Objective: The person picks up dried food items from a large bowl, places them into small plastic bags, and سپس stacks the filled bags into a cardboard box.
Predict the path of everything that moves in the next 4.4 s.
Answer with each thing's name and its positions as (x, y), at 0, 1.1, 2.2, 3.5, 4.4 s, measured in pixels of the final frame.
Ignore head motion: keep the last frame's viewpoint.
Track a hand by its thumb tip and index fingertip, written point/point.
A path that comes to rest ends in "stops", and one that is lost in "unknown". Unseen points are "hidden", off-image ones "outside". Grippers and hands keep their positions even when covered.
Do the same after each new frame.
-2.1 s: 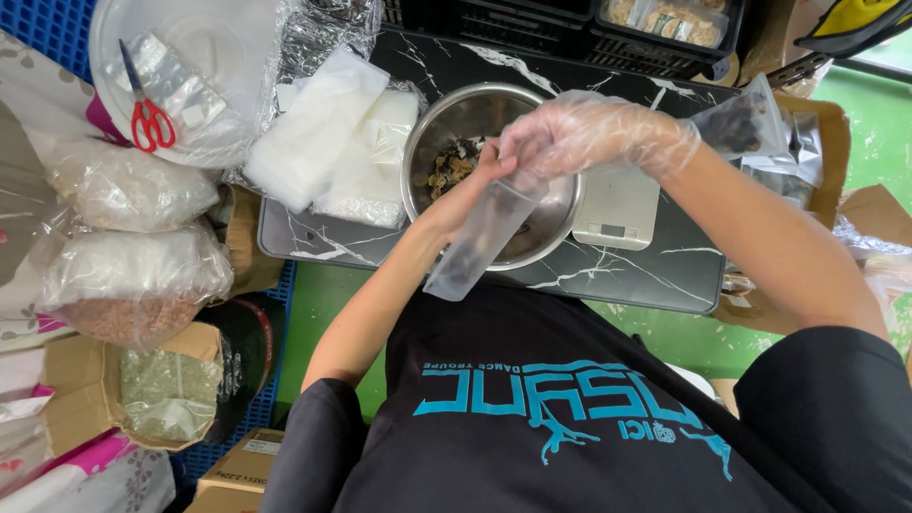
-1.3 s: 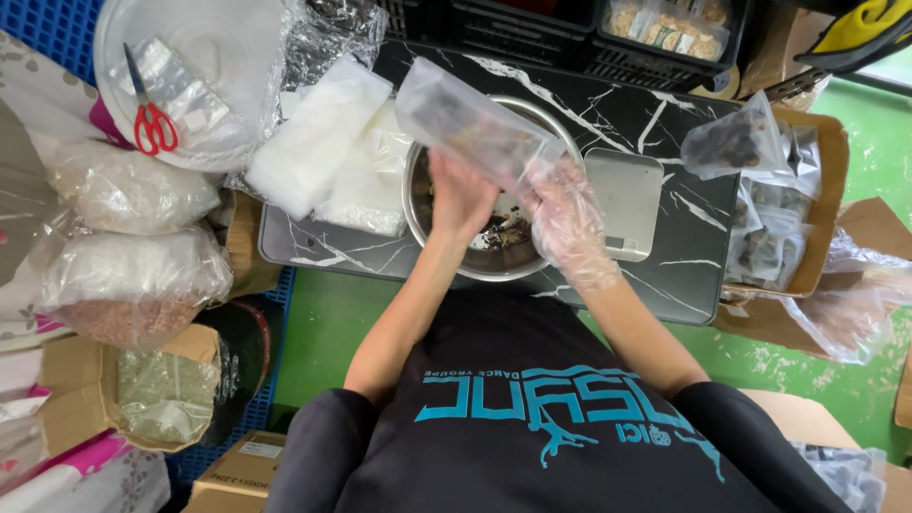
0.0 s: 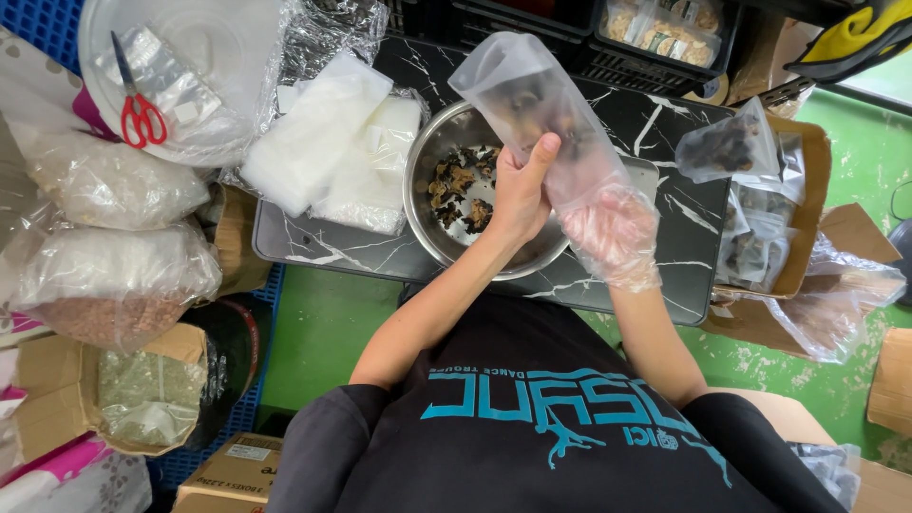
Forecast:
translucent plastic pouch: (539, 121) (550, 121) (507, 137) (480, 204) (437, 170)
left hand: (555, 134)/(551, 125) (571, 134)/(568, 142) (561, 196)/(564, 95) (466, 198)/(523, 155) (446, 216)/(454, 106)
right hand: (586, 179)/(580, 131) (594, 184)/(586, 111) (541, 157)/(537, 150) (538, 104)/(517, 81) (516, 242)/(511, 226)

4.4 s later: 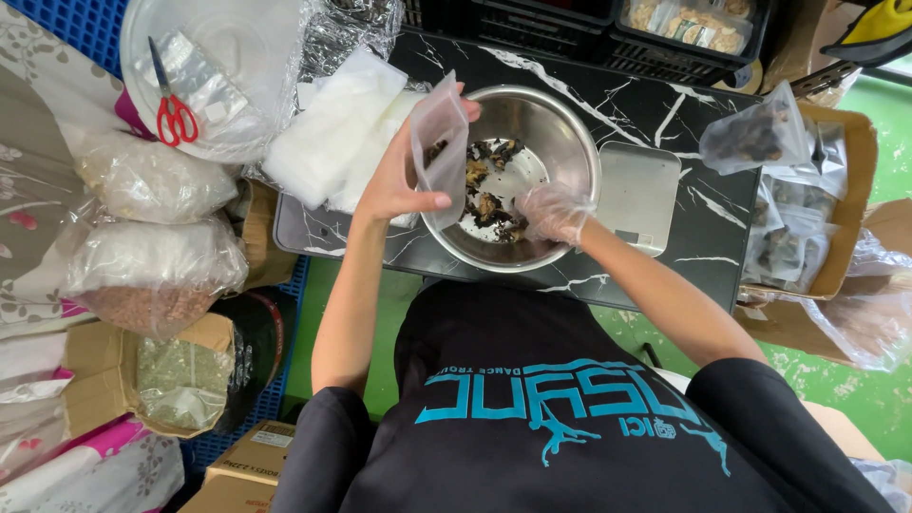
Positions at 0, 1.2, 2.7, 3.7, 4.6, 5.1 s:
translucent plastic pouch: (440, 154) (483, 210) (420, 170) (496, 215) (514, 232) (514, 235)
brown dried food strip: hidden hidden (505, 169) (511, 114) hidden hidden
left hand: (449, 199)/(458, 90) (499, 153)/(510, 126) (387, 157)/(459, 110) (465, 144)/(548, 162) (509, 225)/(531, 209) (528, 244)/(540, 220)
right hand: (530, 234)/(526, 217) (491, 178)/(480, 145) (510, 160)/(501, 159) (521, 88)/(514, 100) (513, 208)/(512, 196) (513, 210)/(502, 200)

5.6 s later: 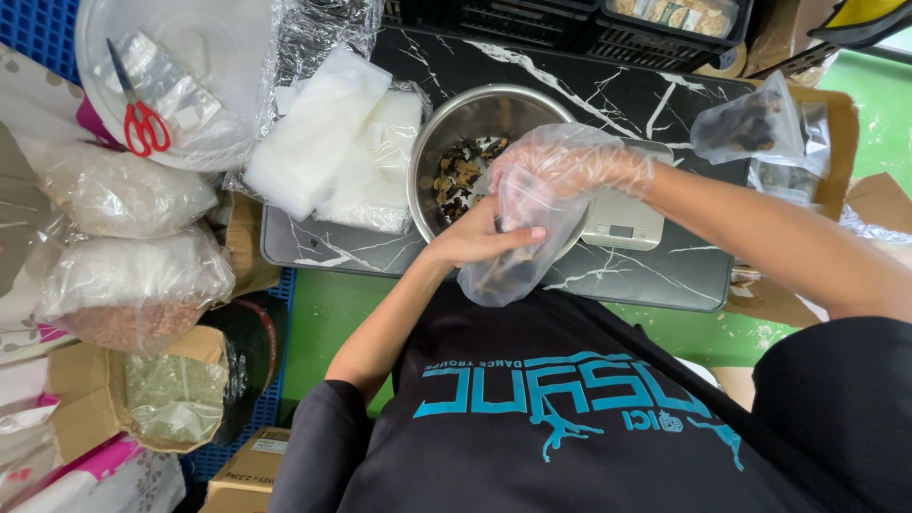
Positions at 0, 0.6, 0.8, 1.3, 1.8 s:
translucent plastic pouch: (519, 235) (588, 162) (694, 150) (690, 182) (691, 181)
left hand: (535, 235)/(541, 219) (597, 202)/(596, 136) (592, 186)/(589, 103) (507, 148)/(503, 107) (494, 164)/(491, 139)
right hand: (505, 199)/(492, 190) (622, 166)/(619, 165) (724, 153)/(740, 170) (721, 183)/(731, 172) (514, 167)/(494, 145)

